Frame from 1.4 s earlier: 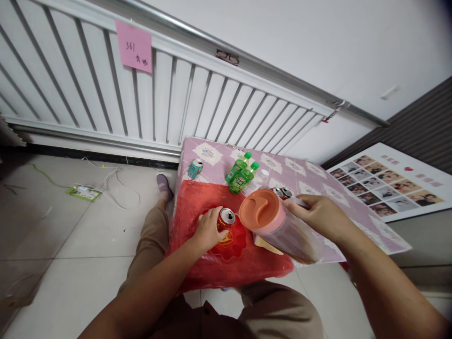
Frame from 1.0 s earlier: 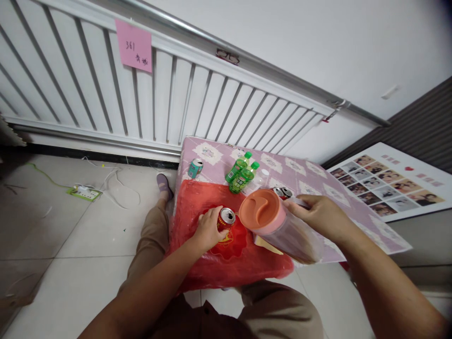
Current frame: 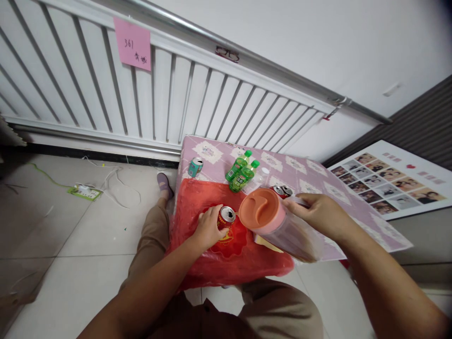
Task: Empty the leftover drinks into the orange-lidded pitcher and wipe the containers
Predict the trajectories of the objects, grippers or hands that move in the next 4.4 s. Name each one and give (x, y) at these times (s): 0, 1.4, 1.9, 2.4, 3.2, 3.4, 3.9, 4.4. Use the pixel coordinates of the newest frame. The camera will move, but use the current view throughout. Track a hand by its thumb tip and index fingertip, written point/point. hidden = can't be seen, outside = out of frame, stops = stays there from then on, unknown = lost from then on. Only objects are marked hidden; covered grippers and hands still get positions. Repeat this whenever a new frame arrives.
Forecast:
clear pitcher with orange lid: (277, 225) (275, 224) (282, 217) (288, 211) (264, 194) stops
yellow cloth: (269, 245) (269, 245) (269, 245) (269, 245) (269, 245) (269, 245) (272, 230) (272, 227)

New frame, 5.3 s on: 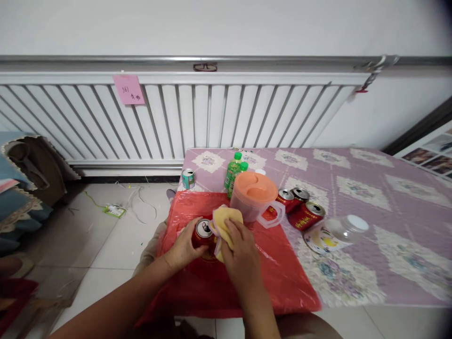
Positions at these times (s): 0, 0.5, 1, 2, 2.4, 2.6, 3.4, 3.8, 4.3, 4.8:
red drink can: (203, 234) (199, 233) (203, 230) (202, 234) (200, 230) (200, 229) (273, 257) (274, 258) (283, 269) (317, 245)
yellow cloth: (225, 228) (218, 240) (210, 258) (269, 264) (272, 267) (272, 267) (270, 277) stops
left hand: (204, 246)/(203, 219) (206, 246)/(203, 219) (206, 240)/(203, 219) (205, 245)/(202, 219) (202, 240)/(201, 216) (203, 239)/(201, 214) (277, 274)/(272, 237) (272, 274)/(272, 240) (281, 290)/(283, 244) outside/(272, 336)
right hand: (226, 238)/(222, 221) (216, 260)/(204, 240) (216, 276)/(199, 258) (256, 262)/(253, 253) (252, 258)/(251, 252) (252, 258)/(251, 252) (299, 270)/(298, 265) (287, 273)/(292, 261) (269, 283)/(284, 256) (297, 246)/(318, 238)

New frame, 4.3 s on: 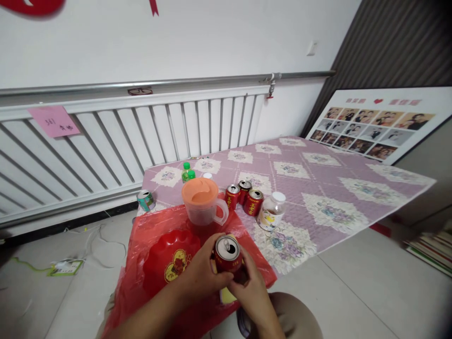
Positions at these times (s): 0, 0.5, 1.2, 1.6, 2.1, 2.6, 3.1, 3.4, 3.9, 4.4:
red drink can: (227, 256) (254, 224) (241, 209) stops
left hand: (229, 276)/(226, 234) outside/(236, 325) (215, 335)/(225, 320) outside/(224, 322) (215, 337)/(223, 325) outside/(224, 328) outside/(224, 332) outside/(222, 335) (155, 288)/(163, 269) (150, 257)/(152, 242)
right hand: (226, 275)/(234, 243) (244, 231)/(259, 217) (234, 215)/(247, 203) (234, 216)/(248, 203) (253, 244)/(258, 247) (260, 257)/(262, 264) (265, 259)/(264, 261) (270, 256)/(269, 261) (239, 249)/(240, 252) (242, 244)/(245, 247)

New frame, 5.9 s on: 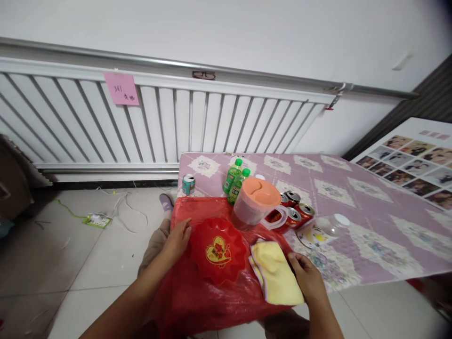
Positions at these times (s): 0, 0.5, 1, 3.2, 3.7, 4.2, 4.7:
clear pitcher with orange lid: (254, 203) (254, 203) (254, 203) (251, 201) (256, 197) (289, 212) (285, 247)
teal drink can: (189, 185) (189, 185) (189, 183) hidden hidden (205, 238) (218, 238)
right hand: (288, 254)/(288, 257) (288, 253)/(288, 257) (289, 253)/(288, 257) (273, 204)/(267, 213) (280, 204)/(274, 209) (341, 216)/(339, 238) (327, 242)/(330, 258)

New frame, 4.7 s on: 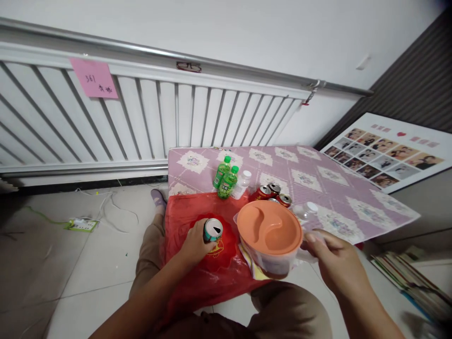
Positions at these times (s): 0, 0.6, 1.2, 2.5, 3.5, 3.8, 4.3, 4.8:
right hand: (302, 232)/(304, 244) (286, 229)/(286, 234) (273, 222)/(278, 229) (260, 220)/(272, 229) stops

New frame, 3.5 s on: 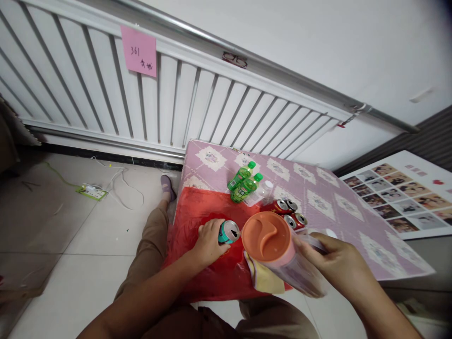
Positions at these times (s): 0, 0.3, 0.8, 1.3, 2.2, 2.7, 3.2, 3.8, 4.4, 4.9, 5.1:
right hand: (294, 239)/(302, 251) (293, 239)/(302, 251) (292, 239)/(300, 249) (289, 239)/(299, 251) (286, 236)/(294, 248) (283, 236)/(290, 246) (282, 235)/(290, 247) stops

